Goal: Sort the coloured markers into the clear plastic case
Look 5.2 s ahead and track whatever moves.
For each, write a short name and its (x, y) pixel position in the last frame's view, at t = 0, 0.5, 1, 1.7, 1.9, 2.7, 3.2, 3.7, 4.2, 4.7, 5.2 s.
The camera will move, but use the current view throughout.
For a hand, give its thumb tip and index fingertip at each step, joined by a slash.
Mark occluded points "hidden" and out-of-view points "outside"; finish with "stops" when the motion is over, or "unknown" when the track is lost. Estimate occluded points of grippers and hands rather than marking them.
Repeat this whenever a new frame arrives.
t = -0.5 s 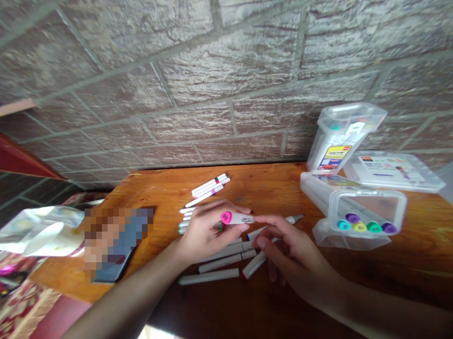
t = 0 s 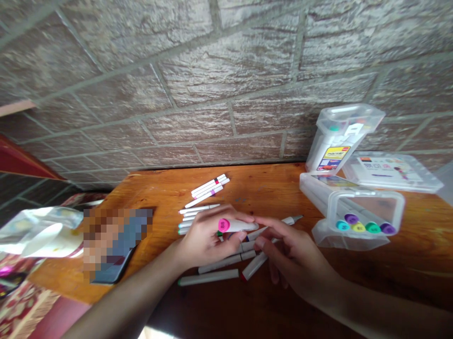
white marker with pink ends: (237, 225) (247, 232) (258, 247) (264, 237) (265, 238) (266, 238) (265, 237) (267, 251) (267, 252) (278, 235) (277, 234)
left hand: (245, 234)/(255, 225) (256, 249)/(262, 234) (259, 251)/(266, 237) (253, 240)/(264, 226) (253, 241)/(264, 225) (252, 240)/(263, 226) (253, 241)/(263, 226) (258, 246)/(265, 235) (258, 243)/(264, 236) (253, 235)/(259, 224) (253, 235)/(259, 225)
right hand: (255, 239)/(247, 224) (251, 246)/(251, 249) (250, 247)/(250, 232) (252, 242)/(250, 234) (252, 241)/(250, 233) (253, 243)/(250, 237) (256, 243)/(252, 239) (264, 257)/(261, 245) (264, 259)/(262, 249) (277, 244)/(276, 233) (277, 242)/(274, 229)

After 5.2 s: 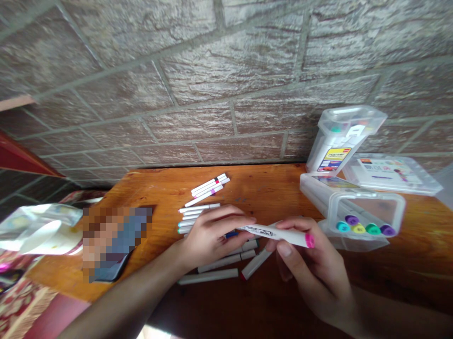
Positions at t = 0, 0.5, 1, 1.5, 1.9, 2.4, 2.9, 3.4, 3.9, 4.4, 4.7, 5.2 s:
white marker with pink ends: (277, 234) (278, 233) (277, 233) (271, 228) (269, 227) (269, 226) (269, 226) (273, 231) (269, 248) (266, 253) (265, 256) (273, 246)
left hand: (253, 235)/(260, 224) (254, 237)/(259, 226) (253, 235)/(258, 225) (251, 233)/(255, 225) (250, 233)/(254, 225) (250, 233)/(254, 224) (252, 233)/(255, 225) (256, 235)/(259, 228) (257, 239)/(260, 233) (260, 242)/(261, 236) (259, 244)/(262, 239) (256, 239)/(259, 233)
right hand: (278, 242)/(275, 229) (276, 240)/(273, 229) (276, 240)/(273, 229) (280, 232)/(274, 226) (277, 228)/(272, 227) (277, 227)/(273, 228) (275, 228)/(272, 229) (271, 238)/(272, 237) (263, 254)/(263, 245) (265, 260)/(263, 249) (265, 261)/(265, 253) (268, 253)/(268, 244)

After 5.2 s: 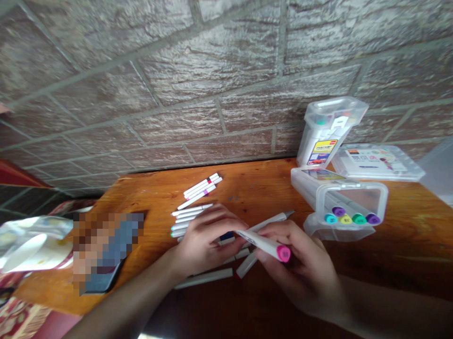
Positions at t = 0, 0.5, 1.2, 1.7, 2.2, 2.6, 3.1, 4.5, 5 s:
white marker with pink ends: (263, 243) (260, 227) (251, 211) (251, 207) (245, 219) (243, 229) (243, 219) (232, 225) (234, 236)
left hand: (248, 238)/(250, 232) (241, 231)/(244, 224) (241, 225)/(240, 215) (237, 224)/(243, 213) (244, 227)/(249, 225) (247, 231)/(252, 229) (244, 227)/(253, 223) (235, 213)/(244, 203) (243, 225)/(250, 203)
right hand: (259, 251)/(258, 242) (256, 233)/(259, 233) (260, 237)/(254, 212) (262, 234)/(260, 199) (261, 232)/(257, 198) (258, 236)/(248, 204) (257, 230)/(253, 217) (255, 238)/(251, 221) (251, 242)/(245, 212)

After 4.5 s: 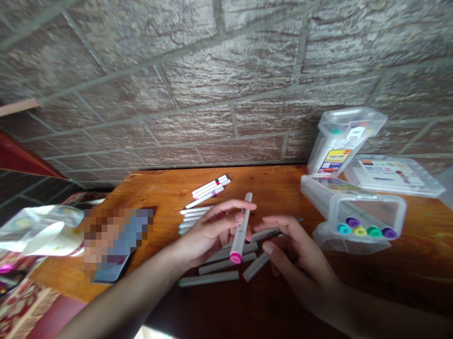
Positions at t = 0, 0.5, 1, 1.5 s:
white marker with pink ends: (242, 228) (244, 238) (242, 270) (260, 253)
left hand: (246, 216)/(254, 207) (255, 229)/(260, 207) (261, 258)/(267, 216) (264, 271)/(266, 248)
right hand: (264, 242)/(260, 225) (260, 246)/(255, 215) (259, 251)/(251, 241) (256, 244)/(256, 238)

